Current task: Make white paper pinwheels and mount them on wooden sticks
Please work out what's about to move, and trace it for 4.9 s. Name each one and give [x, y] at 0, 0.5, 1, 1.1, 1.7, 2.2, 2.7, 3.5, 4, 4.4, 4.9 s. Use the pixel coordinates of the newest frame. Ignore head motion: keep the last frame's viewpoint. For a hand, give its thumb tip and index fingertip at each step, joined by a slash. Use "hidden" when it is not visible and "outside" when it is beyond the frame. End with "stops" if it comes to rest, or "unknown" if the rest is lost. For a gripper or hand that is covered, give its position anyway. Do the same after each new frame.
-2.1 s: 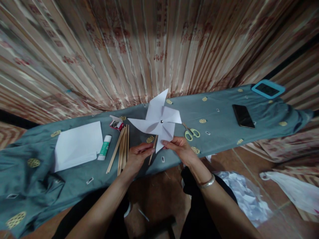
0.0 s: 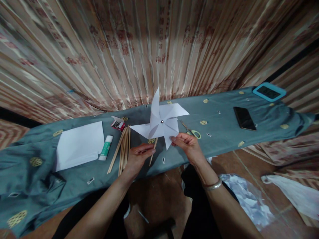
right hand: [171, 138]/[174, 143] [164, 142]/[164, 143] [159, 145]/[160, 148] [159, 145]/[160, 148] [186, 129]/[188, 125] [182, 131]/[185, 127] [177, 136]/[179, 132] [165, 141]/[167, 145] [160, 144]/[160, 148] [172, 138]/[172, 145] [184, 131]/[187, 128]

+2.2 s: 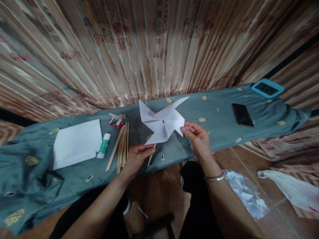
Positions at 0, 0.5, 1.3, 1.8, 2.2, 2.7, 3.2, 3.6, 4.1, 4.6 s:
white paper pinwheel on a wooden stick: [163, 122] [161, 120] [161, 119] [163, 120] [157, 116] [162, 120] [160, 118] [158, 117] [159, 117] [161, 119]
right hand: [181, 128]/[183, 124] [175, 133]/[177, 129] [164, 138]/[165, 142] [158, 141]/[159, 145] [170, 135]/[171, 142] [182, 128]/[185, 125] [176, 131]/[179, 128] [172, 134]/[174, 131] [164, 139]/[167, 136] [159, 143]/[160, 140]

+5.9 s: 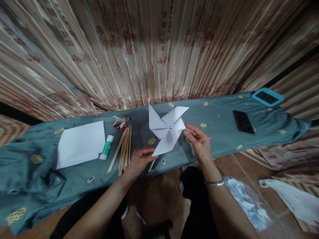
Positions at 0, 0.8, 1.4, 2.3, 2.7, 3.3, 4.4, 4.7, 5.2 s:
white paper pinwheel on a wooden stick: [170, 128] [164, 123] [165, 124] [168, 126] [166, 126] [167, 126] [166, 126] [168, 127] [163, 122]
left hand: [160, 156]/[160, 152] [155, 150]/[155, 146] [156, 150]/[155, 147] [159, 152]/[157, 148] [156, 153]/[155, 148] [157, 153]/[157, 149] [157, 152]/[156, 148] [158, 152]/[157, 149] [156, 150]/[154, 147]
right hand: [184, 131]/[185, 126] [177, 137]/[178, 133] [166, 145]/[166, 139] [163, 146]/[163, 145] [186, 132]/[188, 128] [178, 136]/[180, 131] [165, 144]/[165, 138] [164, 145]/[164, 139] [175, 138]/[174, 140]

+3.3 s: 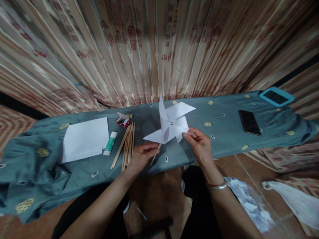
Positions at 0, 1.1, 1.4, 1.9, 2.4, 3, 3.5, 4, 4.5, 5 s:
white paper pinwheel on a wooden stick: [171, 124] [170, 124] [172, 124] [167, 120] [171, 124] [167, 121] [166, 119] [167, 121] [166, 117] [150, 111]
left hand: [160, 151]/[160, 147] [160, 149]/[160, 146] [162, 150]/[161, 146] [159, 148]/[158, 145] [163, 152]/[161, 148] [159, 148]/[157, 144] [158, 147]/[156, 142] [161, 148]/[159, 144] [161, 147]/[159, 142] [154, 141]/[152, 137]
right hand: [182, 134]/[184, 129] [169, 142]/[169, 136] [168, 143]/[168, 136] [179, 136]/[178, 138] [190, 130]/[192, 125] [182, 134]/[184, 129] [173, 139]/[174, 135] [165, 144]/[166, 138] [161, 145]/[161, 141] [149, 153]/[150, 153]

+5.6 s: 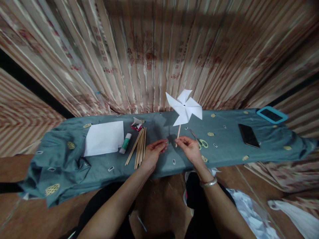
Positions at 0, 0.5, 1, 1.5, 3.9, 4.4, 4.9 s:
white paper pinwheel on a wooden stick: [184, 107] [194, 105] [195, 115] stops
square white paper sheet: hidden hidden hidden hidden [102, 137] [102, 136] [146, 112]
left hand: [168, 143]/[167, 141] [178, 151]/[180, 153] [176, 156]/[179, 157] [176, 158]/[179, 160] unknown
right hand: [175, 139]/[175, 140] [196, 128]/[196, 129] [202, 133]/[203, 134] [200, 130]/[203, 131] [108, 140]/[116, 145] [108, 137]/[118, 140] [157, 118]/[158, 119]

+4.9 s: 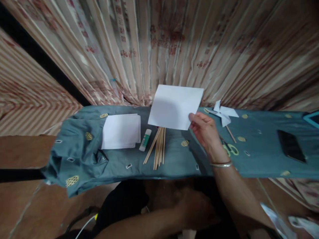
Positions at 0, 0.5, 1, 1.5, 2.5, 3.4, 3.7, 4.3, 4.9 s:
square white paper sheet: [175, 107] [197, 145] [198, 150] [195, 150] [188, 150] [190, 150] [192, 150] [189, 149] [199, 145]
left hand: [220, 221]/[210, 217] [199, 171]/[205, 166] [187, 160]/[190, 159] [190, 165]/[194, 151] [191, 183]/[196, 164] [190, 183]/[195, 166] [181, 184]/[187, 169] [181, 183]/[184, 170] [185, 174]/[188, 158]
right hand: [189, 115]/[189, 117] [201, 161]/[197, 161] [208, 162]/[204, 153] [202, 147]/[200, 147] [198, 145]/[197, 144] [201, 152]/[207, 139] [212, 148]/[212, 139] [202, 151]/[202, 144] [219, 147]/[218, 147]

